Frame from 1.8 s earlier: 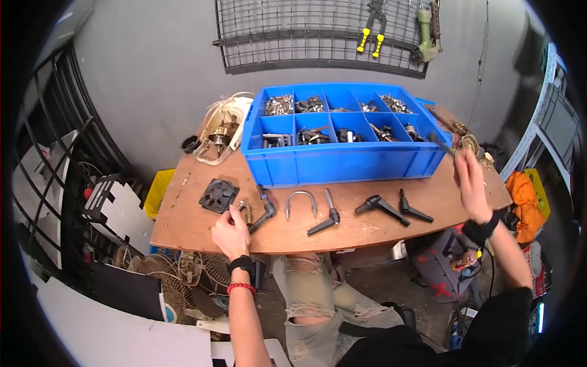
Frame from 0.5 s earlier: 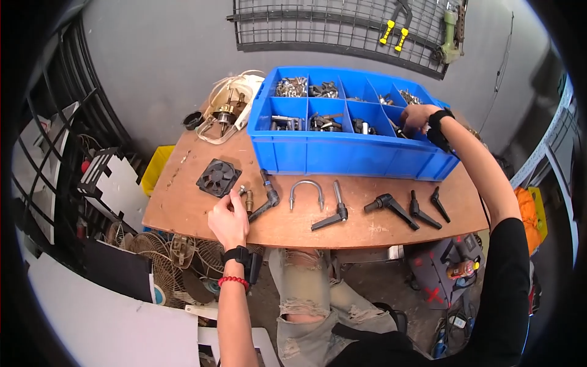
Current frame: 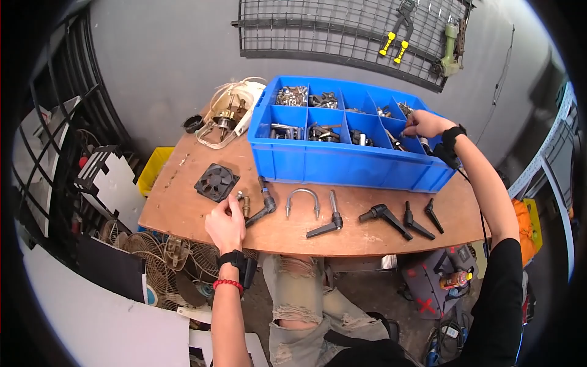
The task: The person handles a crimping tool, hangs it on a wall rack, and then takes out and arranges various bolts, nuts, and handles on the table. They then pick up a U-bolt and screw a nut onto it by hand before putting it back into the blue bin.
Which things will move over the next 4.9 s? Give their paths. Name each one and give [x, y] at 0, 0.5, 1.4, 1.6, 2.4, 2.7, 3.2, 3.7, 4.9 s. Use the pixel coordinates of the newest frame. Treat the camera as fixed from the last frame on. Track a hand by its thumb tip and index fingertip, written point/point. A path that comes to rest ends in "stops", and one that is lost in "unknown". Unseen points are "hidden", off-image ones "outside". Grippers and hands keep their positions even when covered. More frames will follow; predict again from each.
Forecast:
black star knob with threaded stud: hidden [447, 175] [454, 209] [454, 205] [394, 304] [390, 333] [414, 359] outside [309, 354]
silver hex nut: hidden hidden [450, 205] [444, 217] [385, 303] [379, 336] [393, 362] hidden [295, 351]
left hand: [231, 197]/[232, 206] [232, 196]/[232, 204] [234, 194]/[231, 214] [234, 194]/[232, 217] [354, 312]/[340, 293] [371, 343]/[365, 323] [393, 366]/[388, 352] [389, 366]/outside [284, 352]/[288, 342]
right hand: [406, 133]/[410, 132] [453, 177]/[452, 174] [450, 217]/[452, 201] [448, 214]/[449, 203] [395, 319]/[396, 293] [395, 345]/[395, 319] [422, 366]/[424, 353] outside/[418, 366] [317, 364]/[311, 348]

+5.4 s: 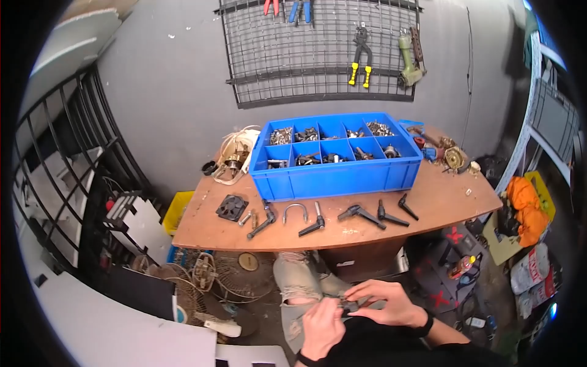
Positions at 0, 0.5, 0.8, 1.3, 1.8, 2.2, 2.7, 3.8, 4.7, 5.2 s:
black star knob with threaded stud: [349, 306] [354, 305] [353, 309] [352, 304] [356, 306] [356, 309] [362, 308] [357, 307] [358, 295] [343, 302]
silver hex nut: [310, 303] [340, 306] [339, 306] [338, 306] [341, 309] hidden hidden [344, 311] [345, 297] [330, 302]
left hand: [339, 307]/[338, 306] [347, 309]/[343, 298] [339, 307]/[341, 318] [340, 309]/[338, 303] [347, 311]/[346, 305] [344, 311]/[345, 309] [349, 309]/[349, 317] [351, 312]/[346, 306] [349, 306]/[343, 292] [330, 301]/[329, 299]
right hand: [354, 315]/[350, 298] [361, 314]/[358, 296] [359, 317]/[354, 299] [358, 314]/[356, 294] [359, 316]/[357, 296] [360, 319]/[359, 299] [367, 319]/[366, 298] [362, 315]/[363, 296] [361, 304]/[362, 286] [348, 308]/[346, 292]

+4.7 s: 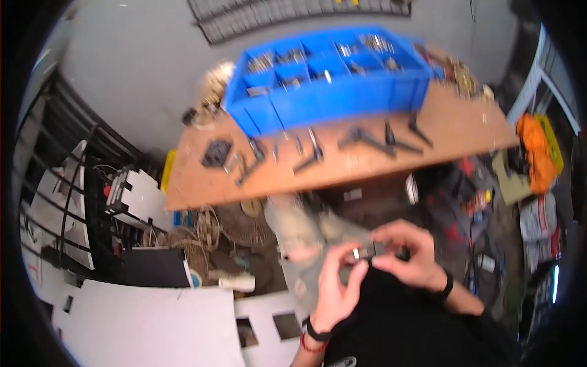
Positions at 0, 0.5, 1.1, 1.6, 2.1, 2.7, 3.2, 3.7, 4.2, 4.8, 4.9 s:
black star knob with threaded stud: [372, 250] [353, 261] [349, 261] [350, 264] [354, 260] [357, 263] [362, 265] [362, 263] [365, 261] [365, 260] [362, 264]
silver hex nut: [356, 253] [338, 260] [329, 266] [330, 266] [331, 265] [334, 268] [336, 271] stops
left hand: [361, 264]/[353, 247] [338, 260]/[336, 255] [329, 267]/[330, 257] [322, 263]/[331, 266] [332, 265]/[330, 264] [333, 267]/[332, 265] [337, 270]/[334, 265] [345, 271]/[336, 264] [345, 271]/[337, 259] [343, 267]/[338, 261] [341, 269]/[338, 265]
right hand: [376, 262]/[377, 238] [360, 270]/[357, 250] [355, 272]/[352, 253] [354, 275]/[351, 254] [359, 272]/[356, 247] [360, 275]/[358, 251] [364, 277]/[361, 252] [365, 275]/[364, 249] [367, 274]/[368, 246] [367, 274]/[366, 246] [365, 276]/[363, 250]

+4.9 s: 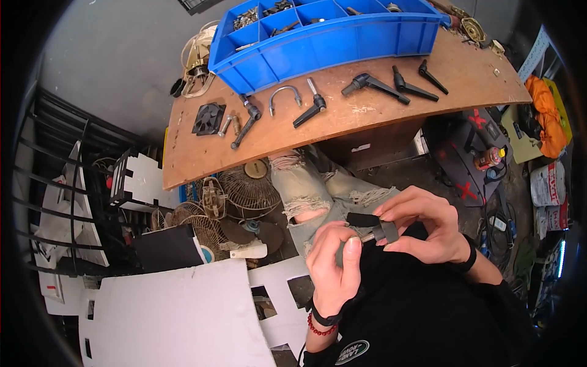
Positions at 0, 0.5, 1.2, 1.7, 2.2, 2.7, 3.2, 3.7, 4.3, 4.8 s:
black star knob with threaded stud: [383, 232] [386, 223] [382, 219] [383, 223] [382, 222] [384, 225] stops
silver hex nut: [356, 237] [356, 234] [345, 234] [340, 231] [343, 240] [347, 240] [354, 235] [358, 228] stops
left hand: [358, 239]/[355, 233] [361, 234]/[358, 226] [353, 243]/[341, 223] [352, 235]/[335, 219] [359, 245]/[336, 232] [361, 247]/[343, 232] [362, 243]/[354, 225] [360, 231]/[355, 218] [359, 227]/[356, 218] [355, 227]/[354, 219]
right hand: [388, 247]/[384, 215] [390, 240]/[388, 206] [387, 236]/[384, 200] [387, 239]/[385, 204] [387, 239]/[385, 204] [388, 243]/[386, 207] [389, 243]/[390, 207] [391, 236]/[392, 204] [391, 216]/[388, 200] [390, 227]/[384, 204]

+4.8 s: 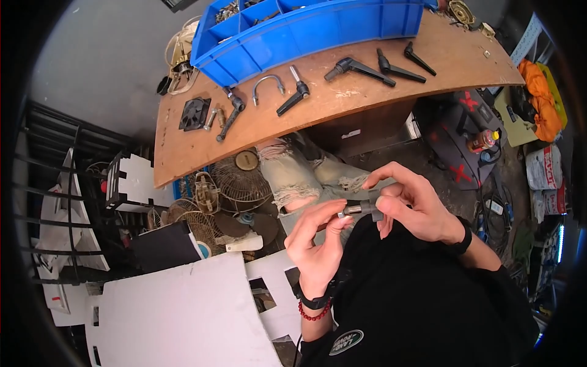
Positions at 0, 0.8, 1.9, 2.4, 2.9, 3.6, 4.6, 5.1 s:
black star knob with threaded stud: [372, 206] [366, 209] [371, 216] [365, 221] [366, 219] [361, 217] [362, 222] [364, 222]
silver hex nut: [341, 215] [336, 220] [340, 227] [331, 230] stops
left hand: [341, 213]/[339, 205] [343, 218]/[335, 211] [349, 226]/[335, 215] [337, 230]/[327, 220] [340, 227]/[331, 219] [339, 228]/[323, 219] [333, 230]/[326, 221] [335, 231]/[329, 221]
right hand: [375, 212]/[369, 189] [386, 236]/[372, 175] [389, 233]/[377, 193] [388, 238]/[381, 191] [375, 235]/[368, 195] [378, 234]/[373, 216] [374, 236]/[376, 221] [379, 237]/[372, 213]

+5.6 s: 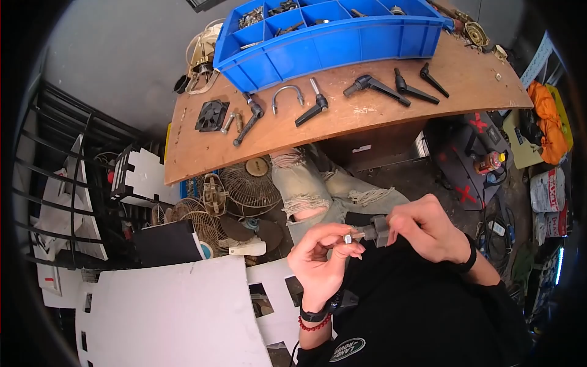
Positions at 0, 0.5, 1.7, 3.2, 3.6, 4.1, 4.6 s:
silver hex nut: [348, 239] [350, 238] [351, 239] [353, 227] [354, 227] [355, 229] [358, 231]
left hand: [354, 240]/[341, 228] [352, 237]/[346, 228] [353, 238]/[346, 227] [359, 232]/[348, 217] [357, 229]/[347, 212] [356, 234]/[348, 217] [373, 235]/[358, 215]
right hand: [385, 247]/[383, 225] [388, 228]/[383, 216] [388, 243]/[386, 229] [381, 225]/[386, 223] [377, 228]/[382, 218] [377, 229]/[382, 220] [375, 233]/[383, 224]

